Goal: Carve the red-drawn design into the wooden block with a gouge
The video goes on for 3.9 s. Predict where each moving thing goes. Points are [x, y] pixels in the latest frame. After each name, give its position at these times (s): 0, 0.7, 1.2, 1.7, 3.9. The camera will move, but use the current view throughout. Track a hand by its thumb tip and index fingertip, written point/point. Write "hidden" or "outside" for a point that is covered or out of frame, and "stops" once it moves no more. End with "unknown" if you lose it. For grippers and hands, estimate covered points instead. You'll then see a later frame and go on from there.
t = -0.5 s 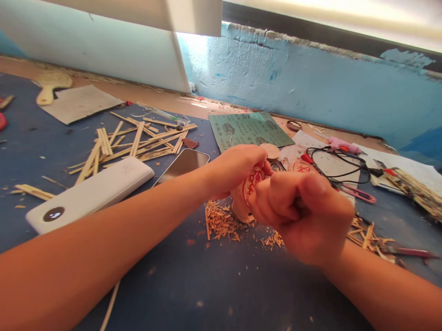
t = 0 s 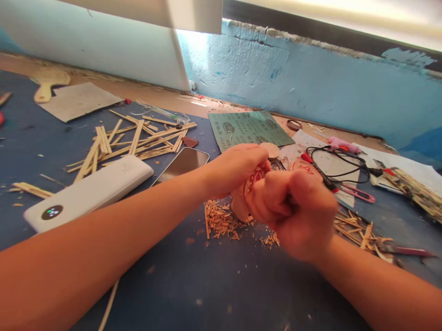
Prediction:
right hand: [299, 163]/[303, 217] [272, 161]/[295, 216] [272, 162]/[297, 218] [268, 166]/[296, 220] [286, 156]/[302, 214]

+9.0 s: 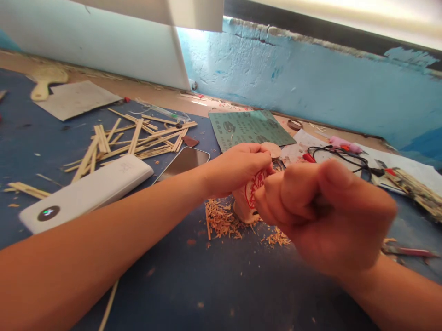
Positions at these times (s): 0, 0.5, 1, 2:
left hand: [272, 163]/[272, 169] [271, 164]/[271, 170] [273, 164]/[272, 169] [259, 178]/[256, 172]
right hand: [282, 167]/[302, 224] [271, 171]/[289, 230] [285, 172]/[298, 231] [261, 151]/[264, 181]

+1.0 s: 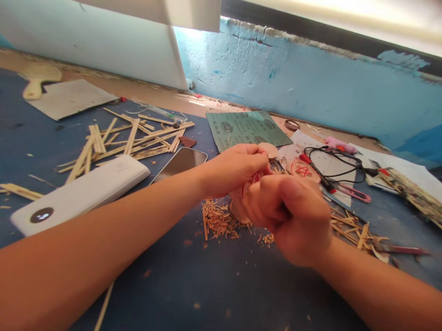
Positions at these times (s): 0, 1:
left hand: [270, 164]/[269, 170] [257, 178]/[254, 173]
right hand: [280, 173]/[293, 231] [258, 152]/[261, 181]

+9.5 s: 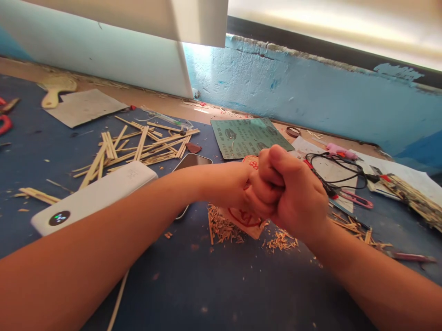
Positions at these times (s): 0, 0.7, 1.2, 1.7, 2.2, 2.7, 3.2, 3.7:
wooden block with red-drawn design: [243, 211] [254, 194] [254, 193] [256, 191] [254, 192] [253, 193] [254, 193] [256, 192]
left hand: [257, 205]/[252, 203] [286, 178]/[278, 174] [297, 158]/[282, 174] [290, 151]/[283, 171] unknown
right hand: [276, 146]/[287, 193] [328, 150]/[323, 205] [308, 167]/[310, 223] [351, 143]/[334, 207] [303, 155]/[307, 214] [313, 164]/[313, 219] [311, 164]/[311, 225] [305, 153]/[312, 212]

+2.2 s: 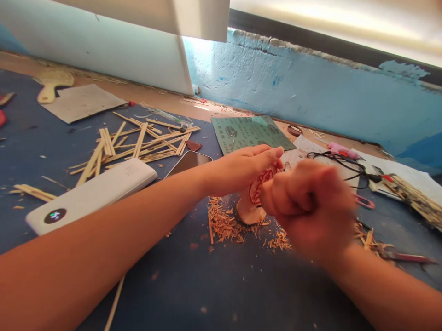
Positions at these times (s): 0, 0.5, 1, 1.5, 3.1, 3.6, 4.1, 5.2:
right hand: [308, 155]/[311, 216] [319, 164]/[317, 221] [319, 164]/[315, 228] [311, 153]/[316, 214] [331, 145]/[327, 207] [322, 160]/[316, 212] [262, 201]/[272, 211] unknown

